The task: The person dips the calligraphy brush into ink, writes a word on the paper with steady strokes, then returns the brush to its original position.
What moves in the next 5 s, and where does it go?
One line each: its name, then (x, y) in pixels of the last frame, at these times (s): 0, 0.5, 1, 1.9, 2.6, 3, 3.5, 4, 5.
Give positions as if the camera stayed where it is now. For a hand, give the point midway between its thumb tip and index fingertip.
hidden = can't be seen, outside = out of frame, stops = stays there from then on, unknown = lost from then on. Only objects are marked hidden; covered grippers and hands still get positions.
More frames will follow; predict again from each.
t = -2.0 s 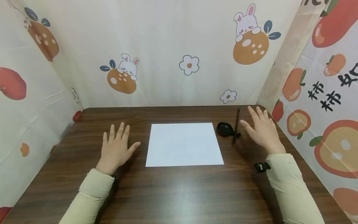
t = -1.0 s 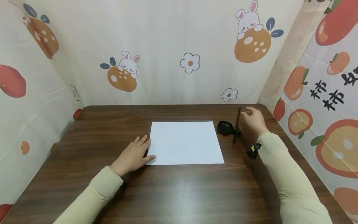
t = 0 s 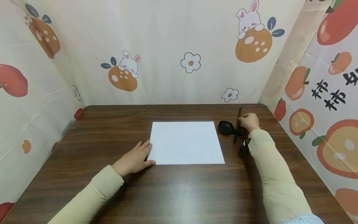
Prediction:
black calligraphy brush: (238, 125) (237, 125) (237, 125) (242, 114) (249, 99) (252, 104) (253, 109) (252, 107) (251, 101)
right hand: (242, 117) (240, 119) (240, 119) (245, 108) (252, 95) (256, 100) (256, 106) (254, 105) (253, 99)

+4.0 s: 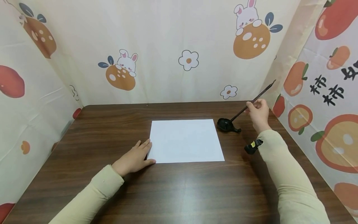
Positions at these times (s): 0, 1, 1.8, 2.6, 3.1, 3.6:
black calligraphy brush: (250, 105) (250, 98) (249, 91) (220, 86) (195, 92) (178, 100)
right hand: (252, 102) (252, 96) (250, 89) (217, 86) (193, 91) (176, 100)

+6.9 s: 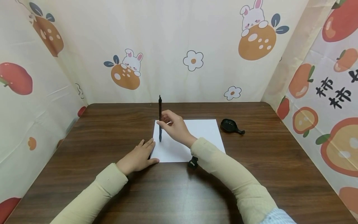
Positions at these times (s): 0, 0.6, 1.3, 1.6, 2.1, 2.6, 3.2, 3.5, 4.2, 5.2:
black calligraphy brush: (160, 119) (160, 121) (167, 109) (168, 110) (167, 112) (168, 113) (167, 115) (168, 116) (171, 116) (172, 111)
right hand: (157, 120) (157, 122) (163, 110) (165, 111) (164, 113) (164, 114) (164, 115) (164, 116) (168, 117) (170, 112)

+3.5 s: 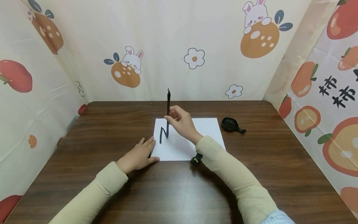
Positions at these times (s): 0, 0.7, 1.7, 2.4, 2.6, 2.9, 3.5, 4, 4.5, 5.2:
black calligraphy brush: (168, 114) (172, 115) (173, 110) (173, 107) (173, 106) (173, 104) (174, 103) (177, 103) (176, 107) (176, 109)
right hand: (165, 115) (169, 115) (170, 110) (170, 106) (170, 105) (170, 103) (171, 102) (175, 102) (173, 107) (172, 109)

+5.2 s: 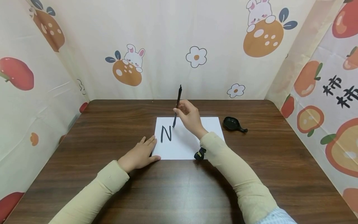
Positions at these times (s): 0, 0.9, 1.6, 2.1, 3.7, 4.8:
black calligraphy brush: (177, 108) (180, 112) (181, 115) (184, 114) (185, 109) (187, 104)
right hand: (174, 108) (177, 113) (179, 116) (181, 115) (183, 109) (184, 103)

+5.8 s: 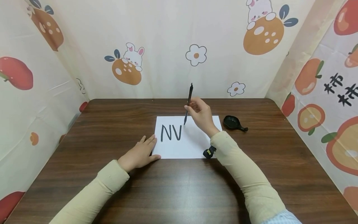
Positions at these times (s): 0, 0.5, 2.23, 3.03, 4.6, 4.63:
black calligraphy brush: (188, 105) (187, 107) (188, 116) (190, 114) (199, 103) (199, 103)
right hand: (186, 105) (186, 107) (186, 118) (188, 115) (196, 103) (196, 103)

